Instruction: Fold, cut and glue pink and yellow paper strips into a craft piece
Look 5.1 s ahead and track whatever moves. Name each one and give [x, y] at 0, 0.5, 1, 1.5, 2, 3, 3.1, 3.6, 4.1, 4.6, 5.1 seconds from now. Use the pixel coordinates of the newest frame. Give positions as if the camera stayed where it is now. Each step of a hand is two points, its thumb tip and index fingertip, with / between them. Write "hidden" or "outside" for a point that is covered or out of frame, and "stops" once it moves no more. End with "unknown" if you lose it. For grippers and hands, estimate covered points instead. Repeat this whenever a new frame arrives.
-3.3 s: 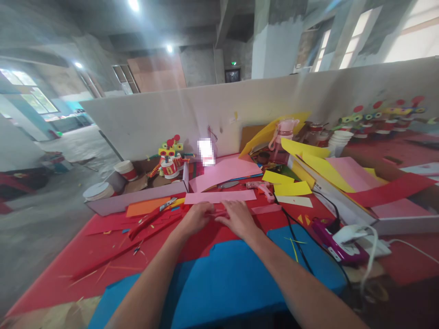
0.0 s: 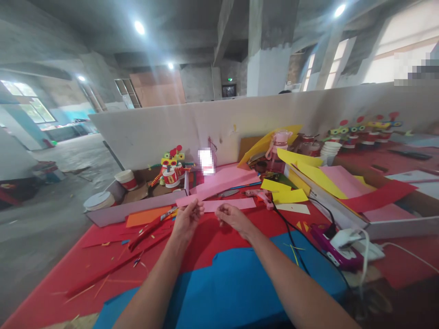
narrow pink paper strip: [218, 189] [234, 204] [224, 199] [214, 195] [212, 188] [231, 210] [233, 206] [236, 201] [228, 195] [229, 197] [235, 197]
left hand: [198, 198]/[197, 204] [211, 205]/[208, 213] [201, 202]/[199, 208] [192, 200]/[191, 205] [186, 198]/[185, 202] [212, 205]/[210, 222] [204, 202]/[199, 217] [207, 204]/[202, 216] [193, 201]/[188, 212] [211, 204]/[209, 215] [205, 206]/[198, 217]
right hand: [217, 207]/[219, 210] [222, 201]/[229, 217] [234, 195]/[239, 209] [243, 190]/[241, 201] [260, 183]/[254, 194] [224, 203]/[229, 219] [228, 199]/[233, 215] [240, 193]/[244, 207] [258, 183]/[258, 197] [213, 211]/[214, 222] [232, 195]/[233, 209]

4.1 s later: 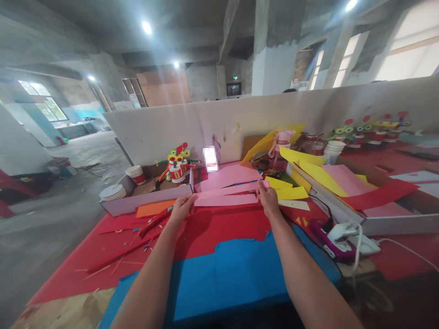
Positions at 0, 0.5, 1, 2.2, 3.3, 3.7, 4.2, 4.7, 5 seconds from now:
narrow pink paper strip: [230, 190] [231, 191] [237, 191] [231, 219] [232, 224] [233, 225] [233, 225] [232, 222] [233, 213]
left hand: [198, 195]/[193, 205] [214, 197]/[212, 208] [209, 199]/[202, 209] [203, 221]/[191, 227] unknown
right hand: [260, 179]/[260, 193] [216, 204]/[217, 214] [235, 190]/[235, 203] [253, 196]/[251, 201] [234, 224]/[236, 227] [236, 222]/[236, 224] [236, 222]/[237, 222] [229, 225]/[230, 219] [225, 216]/[228, 215]

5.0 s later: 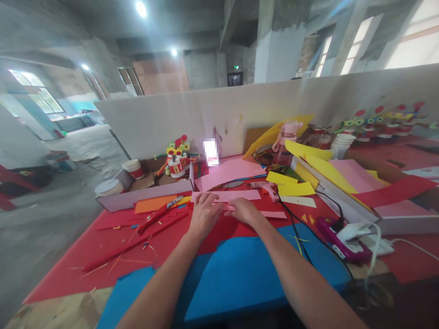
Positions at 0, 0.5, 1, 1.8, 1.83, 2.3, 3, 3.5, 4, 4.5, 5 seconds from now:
narrow pink paper strip: [235, 209] [238, 211] [237, 209] [242, 212] stops
left hand: [221, 207]/[223, 207] [218, 207]/[223, 207] [217, 205]/[218, 202] [215, 199]/[212, 200] [215, 199]/[212, 199] [215, 200]/[211, 192] [215, 200]/[211, 200] [209, 196]/[205, 198] [213, 199]/[210, 200] stops
right hand: [226, 212]/[230, 211] [219, 211]/[221, 205] [217, 206]/[220, 204] [218, 201]/[221, 206] [217, 201]/[221, 206] [216, 202]/[216, 202] [216, 202]/[214, 207] [216, 204]/[214, 209] [218, 203]/[216, 210] [217, 205]/[216, 213] [215, 205]/[212, 204]

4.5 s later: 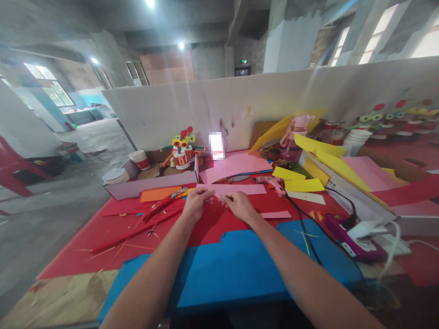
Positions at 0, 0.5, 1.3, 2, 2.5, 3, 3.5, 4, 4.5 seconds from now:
narrow pink paper strip: [244, 209] [245, 208] [239, 205] [237, 205] [236, 202] [234, 200] [229, 201] [229, 196] [225, 195]
left hand: [217, 190]/[213, 193] [219, 190]/[216, 194] [220, 190]/[217, 194] [204, 181]/[205, 186] [221, 189]/[217, 195] [222, 191]/[218, 197] [208, 185]/[204, 188] [220, 189]/[218, 195] [218, 188]/[216, 192]
right hand: [222, 197]/[221, 205] [220, 197]/[216, 196] [223, 196]/[222, 202] [223, 196]/[222, 202] [222, 197]/[218, 195] [223, 195]/[223, 201] [221, 198]/[221, 204] [222, 196]/[219, 193] [223, 194]/[219, 195]

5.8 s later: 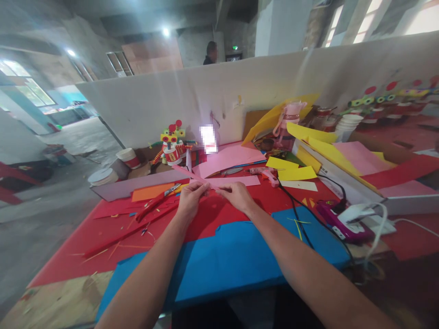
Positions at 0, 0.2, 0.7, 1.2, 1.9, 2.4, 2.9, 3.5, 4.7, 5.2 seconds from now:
narrow pink paper strip: [212, 186] [212, 187] [208, 187] [209, 186] [197, 183] [199, 183] [201, 183] [199, 183] [189, 181] [187, 181]
left hand: [210, 184]/[209, 189] [210, 184]/[209, 189] [211, 186]/[208, 192] [213, 187]/[210, 192] [207, 184]/[205, 189] [212, 185]/[210, 190] [213, 186]/[210, 192] [213, 185]/[210, 192] [205, 181]/[203, 182] [203, 180]/[201, 183]
right hand: [216, 191]/[213, 190] [216, 190]/[215, 194] [215, 192]/[214, 197] [216, 191]/[217, 197] [218, 190]/[220, 192] [219, 188]/[220, 190] [219, 190]/[219, 188] [216, 188]/[218, 197] [222, 179]/[227, 183] [222, 177]/[228, 183]

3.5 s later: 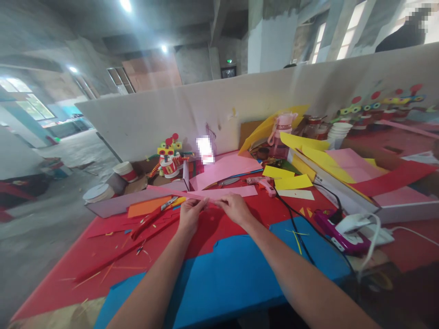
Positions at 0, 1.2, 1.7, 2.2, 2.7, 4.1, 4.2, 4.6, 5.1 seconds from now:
narrow pink paper strip: [196, 196] [186, 196] [184, 196] [181, 195] [182, 187] [180, 196] stops
left hand: [210, 199]/[208, 205] [202, 195]/[200, 196] [199, 194]/[198, 197] [200, 194]/[196, 196] [203, 195]/[201, 199] [206, 196]/[203, 201] [207, 196]/[204, 201] stops
right hand: [213, 201]/[216, 210] [219, 192]/[224, 196] [219, 190]/[225, 196] [217, 199]/[217, 196] [211, 210]/[212, 212] [213, 200]/[214, 195] [212, 201]/[213, 196] stops

